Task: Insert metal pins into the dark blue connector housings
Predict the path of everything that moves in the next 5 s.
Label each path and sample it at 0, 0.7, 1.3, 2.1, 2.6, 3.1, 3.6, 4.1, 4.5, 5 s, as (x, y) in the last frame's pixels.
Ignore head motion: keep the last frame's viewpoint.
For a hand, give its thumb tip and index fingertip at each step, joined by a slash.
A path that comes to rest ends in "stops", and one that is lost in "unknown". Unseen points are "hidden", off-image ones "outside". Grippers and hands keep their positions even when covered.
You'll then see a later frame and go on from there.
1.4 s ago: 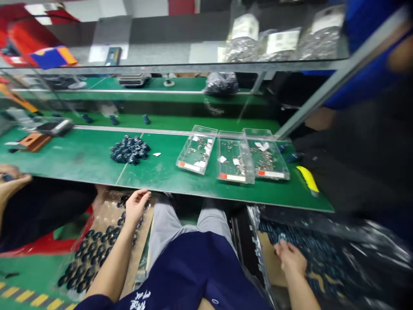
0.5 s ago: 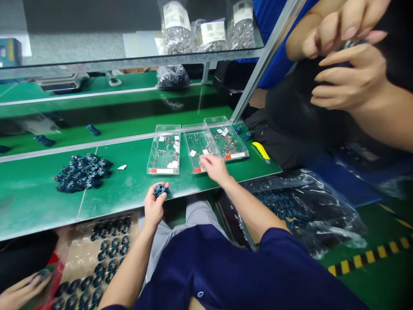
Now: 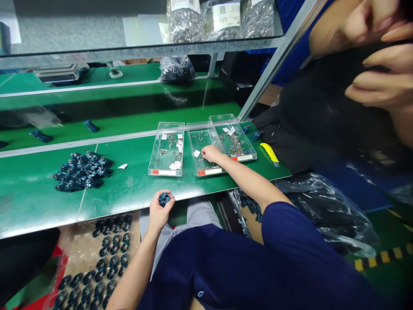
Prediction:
dark blue connector housing: (164, 199) (168, 194) (169, 207) (183, 202) (178, 192) (179, 192) (164, 201) (160, 206) stops
small metal pin: hidden (181, 191) (173, 203) hidden hidden hidden hidden hidden hidden hidden
small metal pin: hidden hidden hidden hidden hidden hidden (181, 204) (167, 204) (168, 202) hidden
left hand: (173, 198)/(170, 192) (174, 197)/(171, 187) (174, 213)/(173, 196) (187, 210)/(186, 193) (182, 195)/(180, 182) (181, 195)/(180, 183) (180, 202)/(172, 196) (162, 209)/(161, 197) (163, 205)/(168, 190) (168, 205)/(167, 196)
right hand: (204, 156)/(203, 157) (184, 191)/(184, 189) (177, 209)/(176, 209) (187, 206)/(189, 198) (226, 141)/(222, 138) (230, 140)/(228, 140) (181, 206)/(181, 202) (170, 201)/(168, 201) stops

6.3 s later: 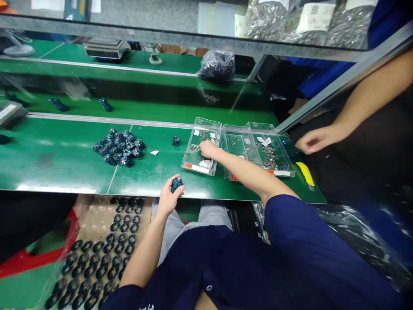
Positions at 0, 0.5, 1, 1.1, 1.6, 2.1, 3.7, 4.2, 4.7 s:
dark blue connector housing: (176, 184) (178, 191) (190, 195) (188, 194) (191, 197) (192, 195) hidden hidden hidden
small metal pin: hidden (190, 190) (201, 200) (203, 203) (199, 198) hidden hidden hidden hidden
left hand: (183, 186)/(179, 176) (186, 195)/(177, 183) (194, 201)/(189, 187) (195, 200)/(188, 184) (198, 203)/(188, 182) (198, 203)/(190, 184) (103, 183)/(94, 179) (159, 211)/(156, 206) (200, 214)/(199, 206)

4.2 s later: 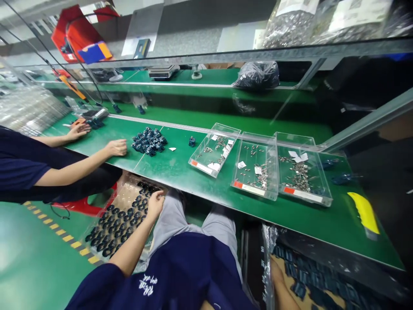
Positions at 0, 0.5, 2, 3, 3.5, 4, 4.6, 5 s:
dark blue connector housing: hidden hidden (180, 184) (179, 178) (182, 181) (188, 183) (188, 185) (199, 195)
small metal pin: hidden hidden hidden (190, 181) (200, 181) (193, 187) hidden hidden
left hand: (163, 197)/(163, 193) (191, 206)/(193, 200) (183, 188)/(185, 178) (190, 183)/(186, 176) (189, 186)/(186, 176) (189, 187)/(194, 173) (195, 189)/(196, 179) (205, 188)/(206, 190)

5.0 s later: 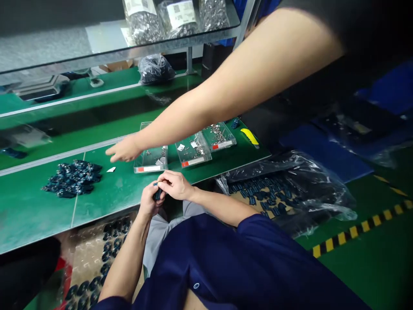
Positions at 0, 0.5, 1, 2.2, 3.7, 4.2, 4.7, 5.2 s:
dark blue connector housing: (157, 193) (163, 179) (148, 184) (152, 190) (162, 183) (158, 180) (142, 186) (144, 188)
small metal pin: hidden hidden hidden hidden hidden (194, 148) (151, 190) (151, 190)
left hand: (159, 184)/(163, 185) (160, 179)/(159, 168) (154, 185)/(144, 182) (151, 196)/(146, 181) (171, 182)/(163, 174) (169, 179)/(162, 174) (149, 186)/(144, 182) (149, 191)/(144, 183)
right hand: (160, 184)/(160, 186) (181, 150)/(181, 149) unknown

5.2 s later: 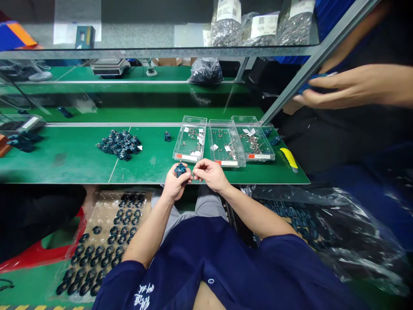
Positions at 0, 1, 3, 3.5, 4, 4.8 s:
dark blue connector housing: (181, 171) (188, 173) (148, 151) (150, 151) (153, 154) (185, 171)
left hand: (191, 173)/(185, 166) (190, 171)/(193, 167) (134, 182)/(132, 179) (152, 156)/(145, 146) (152, 156)/(151, 155) (186, 177)/(184, 160)
right hand: (192, 170)/(195, 171) (194, 168)/(195, 172) (231, 116)/(235, 118) unknown

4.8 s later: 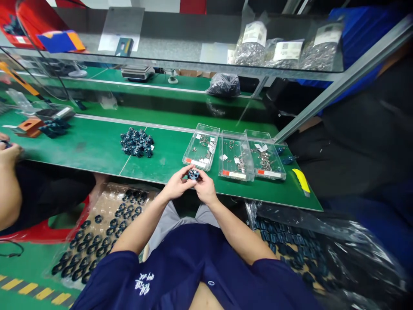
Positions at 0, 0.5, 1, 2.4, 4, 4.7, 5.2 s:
dark blue connector housing: (194, 175) (189, 175) (187, 178) (189, 184) hidden hidden hidden
left hand: (195, 181)/(194, 165) (192, 178)/(191, 168) (192, 181)/(191, 172) (192, 189)/(192, 180) (122, 170)/(117, 166) (152, 186)/(147, 180) (199, 188)/(198, 183)
right hand: (188, 180)/(190, 168) (193, 178)/(191, 175) (193, 180)/(193, 181) (193, 186)/(196, 183) unknown

